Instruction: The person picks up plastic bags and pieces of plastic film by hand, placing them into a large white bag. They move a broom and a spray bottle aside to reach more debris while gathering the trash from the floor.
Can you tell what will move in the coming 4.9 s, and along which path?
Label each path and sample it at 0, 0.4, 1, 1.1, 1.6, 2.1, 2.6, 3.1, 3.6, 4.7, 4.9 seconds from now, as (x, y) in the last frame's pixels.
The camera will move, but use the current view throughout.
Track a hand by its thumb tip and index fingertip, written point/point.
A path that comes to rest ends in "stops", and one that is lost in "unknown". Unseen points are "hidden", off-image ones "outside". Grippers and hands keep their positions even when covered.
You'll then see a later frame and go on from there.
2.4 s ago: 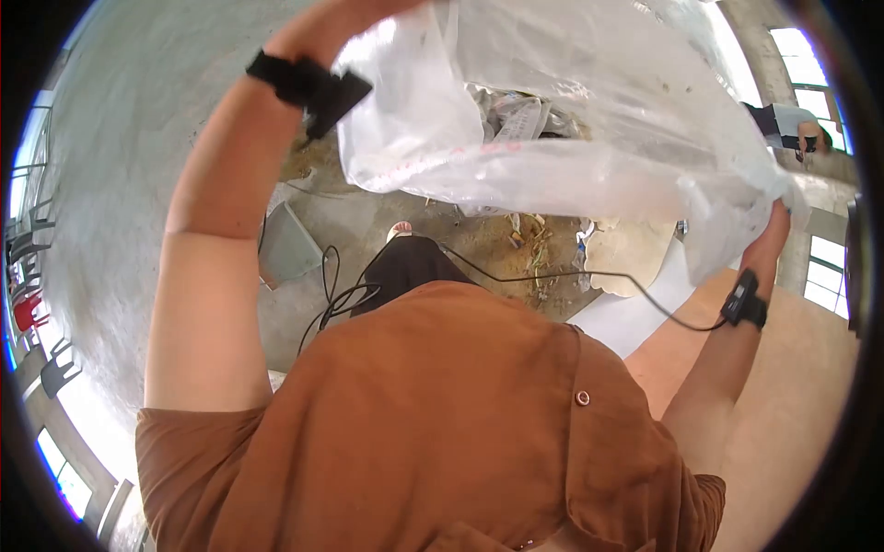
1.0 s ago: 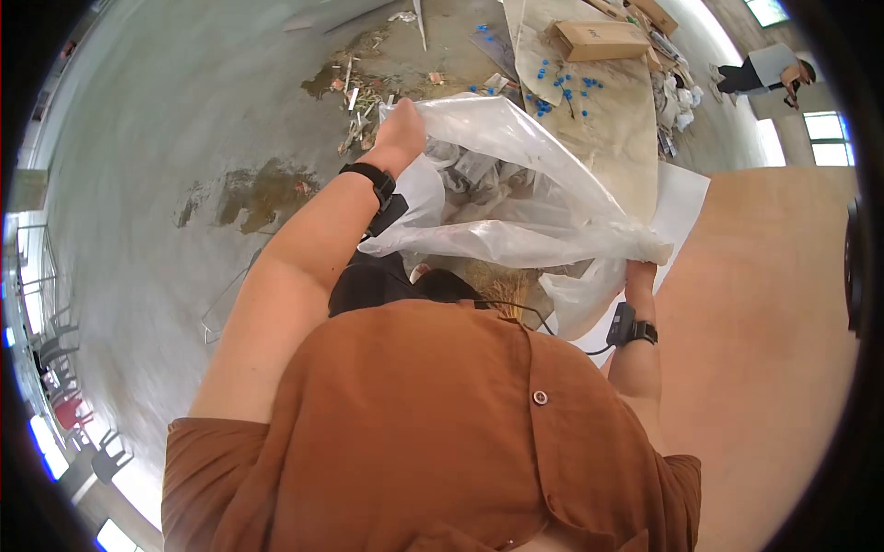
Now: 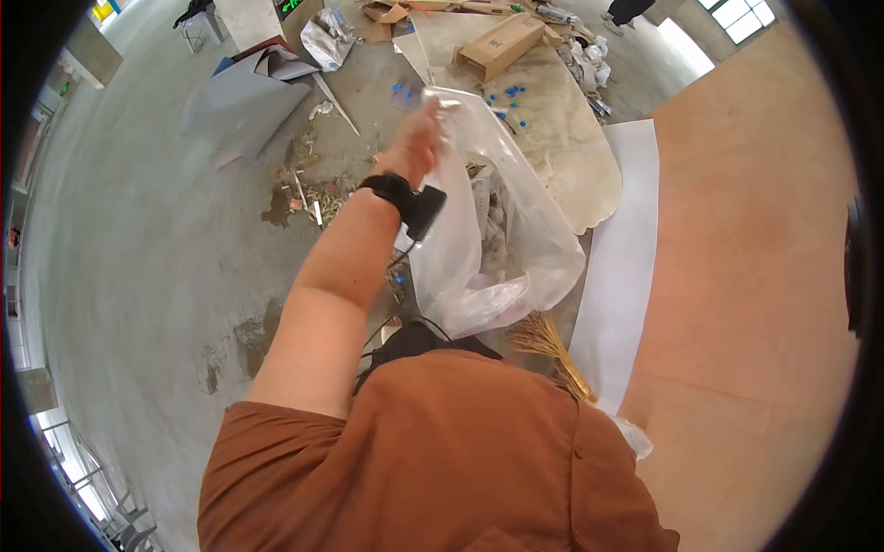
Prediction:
large translucent trash bag: (495, 221) (405, 174) (177, 217) (167, 225) (175, 286) (218, 298) (246, 304) (269, 308) (275, 306) stops
small white plastic bag: (631, 436) (624, 418) (623, 393) (623, 390) (633, 376) (646, 355) (649, 355) (662, 378) (664, 400) (606, 341) (604, 323)
left hand: (434, 99)/(447, 107) (250, 41)/(263, 52) (79, 138)/(76, 131) (75, 155)/(74, 154) (80, 284)/(74, 281) (137, 335)/(153, 341) (190, 355)/(186, 360) (233, 354)/(224, 347) (258, 315)/(255, 317) (314, 405)/(308, 405) (317, 410)/(310, 406)
right hand: (613, 436)/(620, 434) (621, 421)/(627, 413) (628, 389)/(637, 383) (629, 383)/(638, 378) (639, 372)/(647, 367) (645, 355)/(651, 347) (640, 361)/(649, 352) (662, 379)/(670, 375) (664, 399)/(674, 395) (622, 330)/(627, 324) (617, 313)/(623, 306)

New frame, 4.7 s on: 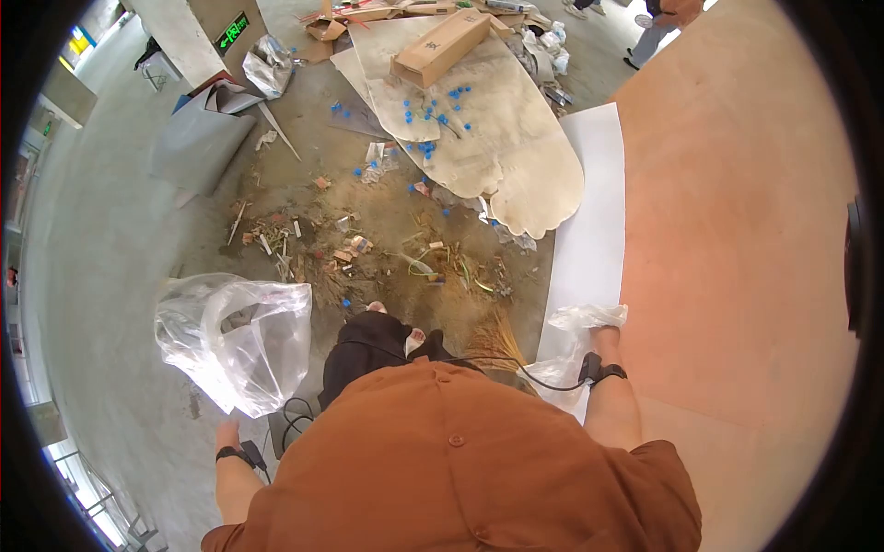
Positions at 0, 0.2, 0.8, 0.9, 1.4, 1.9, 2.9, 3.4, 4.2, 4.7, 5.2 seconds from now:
small white plastic bag: (573, 338) (565, 315) (600, 281) (603, 273) (571, 148) (448, 43) (345, 63) (305, 127) (340, 111) (315, 86) (253, 92)
long white plastic strip: (279, 131) (279, 131) (279, 131) (279, 131) (279, 131) (279, 131) (279, 131) (279, 131) (291, 124) (277, 131) (237, 163)
left hand: (237, 421)/(235, 422) (240, 426)/(235, 423) (228, 358)/(228, 358) (230, 359)/(228, 357) (263, 390)/(261, 391) (291, 378)/(286, 369) (223, 252)/(220, 260) (268, 202)/(263, 204) (274, 204)/(273, 208) (269, 205)/(269, 211) (265, 205)/(265, 214)
right hand: (590, 320)/(597, 314) (578, 298)/(584, 291) (605, 274)/(613, 270) (606, 264)/(613, 260) (578, 136)/(584, 134) (449, 37)/(453, 36) (334, 57)/(333, 59) (298, 121)/(303, 121) (334, 110)/(338, 108) (307, 94)/(311, 91) (250, 98)/(251, 99)

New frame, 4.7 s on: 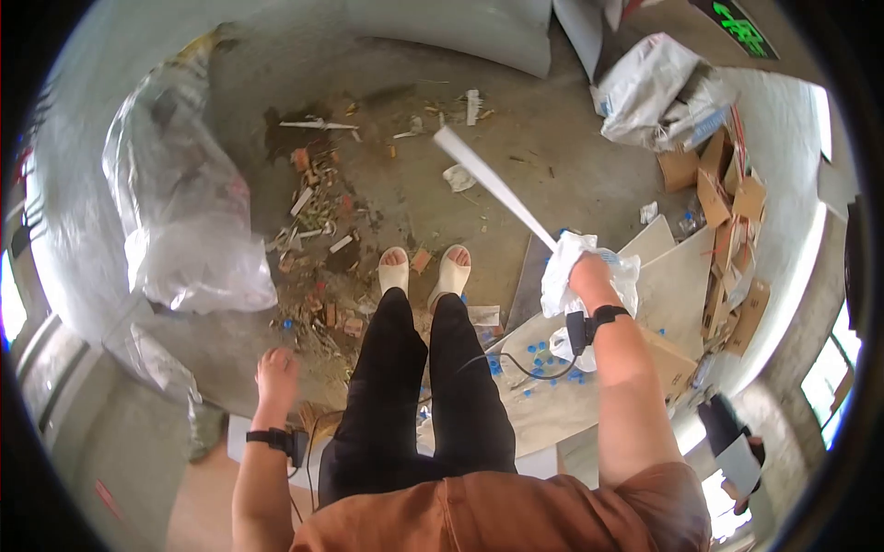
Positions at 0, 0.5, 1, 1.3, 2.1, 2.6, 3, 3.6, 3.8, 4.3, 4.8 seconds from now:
small white plastic bag: (583, 280) (547, 265) (455, 449) outside (461, 489) (319, 524) (406, 511) (346, 525) (294, 513) (131, 374) (174, 422)
long white plastic strip: (495, 186) (341, 249) (271, 404) (312, 448) (251, 419) (177, 388) (184, 309) (264, 427) (213, 415) (121, 295) (166, 362)
left hand: (291, 364)/(288, 353) (271, 428)/(264, 421) (296, 436)/(288, 421) (300, 488)/(296, 478) outside outside/(217, 531) (273, 509)/(273, 506) (248, 502)/(251, 498) (211, 487)/(214, 482) (161, 443)/(163, 439) (118, 366)/(118, 355)
right hand: (569, 264)/(576, 263) (523, 263)/(526, 251) (417, 448)/(414, 428) outside/(360, 546) (434, 497)/(393, 462) (275, 531)/(248, 515) (336, 541)/(323, 533) (309, 532)/(315, 529) (255, 514)/(246, 509) (112, 361)/(118, 344) (152, 403)/(153, 393)

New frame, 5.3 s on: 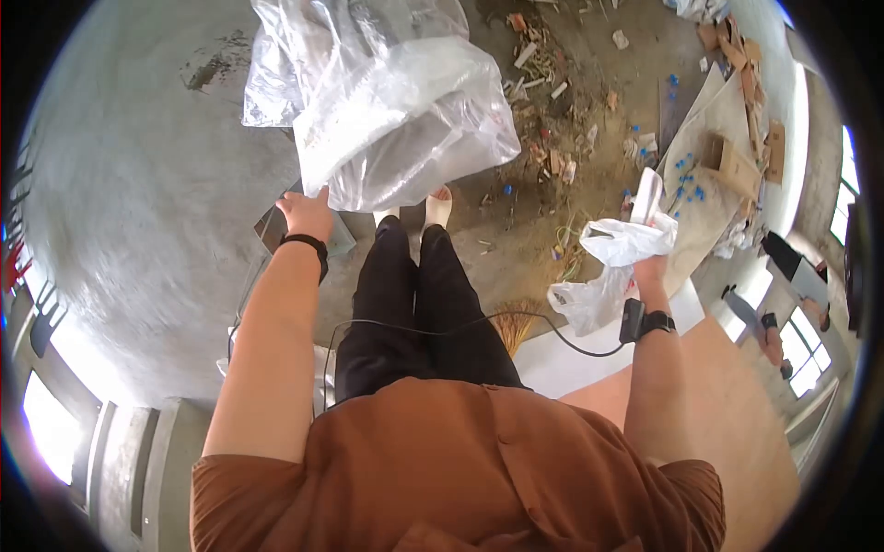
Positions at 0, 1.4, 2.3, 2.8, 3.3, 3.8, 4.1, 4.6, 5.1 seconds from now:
large translucent trash bag: (384, 97) (405, 57) outside (392, 69) (404, 70) (365, 45) (394, 52) (398, 58) (406, 72)
small white plastic bag: (615, 255) (558, 232) (508, 65) (501, 61) (474, 24) (533, 61) (666, 153) (662, 316) (569, 428)
long white plastic strip: (646, 195) hidden hidden hidden hidden hidden (530, 17) hidden hidden
left hand: (316, 210)/(320, 192) (442, 48)/(472, 15) (381, 40)/outside outside outside outside outside outside (472, 36)/(461, 29)
right hand: (639, 228)/(643, 218) (561, 189)/(555, 167) (473, 8)/(472, 21) (401, 51)/(394, 43) (479, 92)/(456, 70) (565, 81)/(563, 81) (691, 179)/(671, 169) (683, 339)/(675, 321) (579, 444)/(573, 435)

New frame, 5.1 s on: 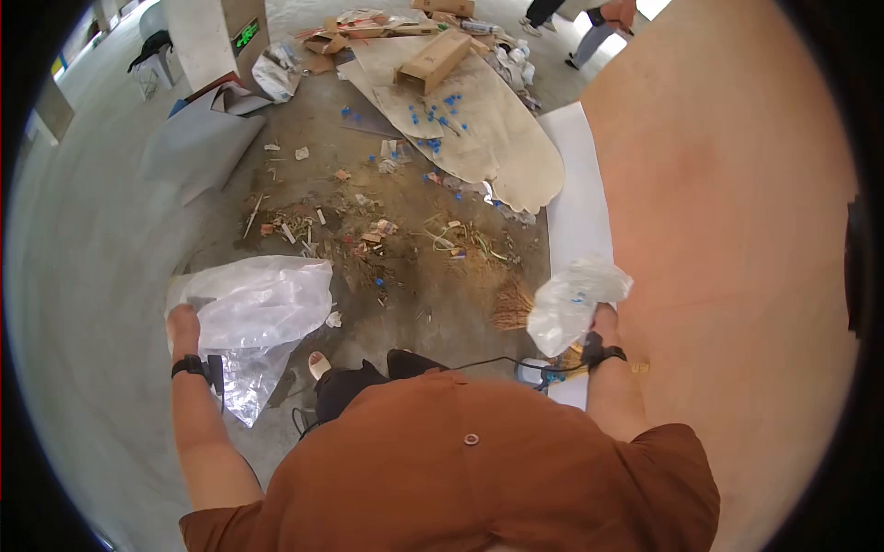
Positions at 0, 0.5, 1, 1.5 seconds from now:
small white plastic bag: (573, 301) (595, 317) (604, 274) (588, 256)
left hand: (187, 312)/(189, 311) (225, 327)/(220, 322) (327, 217)/(321, 215) (372, 177)/(362, 179)
right hand: (598, 293)/(587, 298) (610, 323)/(607, 329) (619, 277)/(618, 282) (600, 252)/(600, 258)

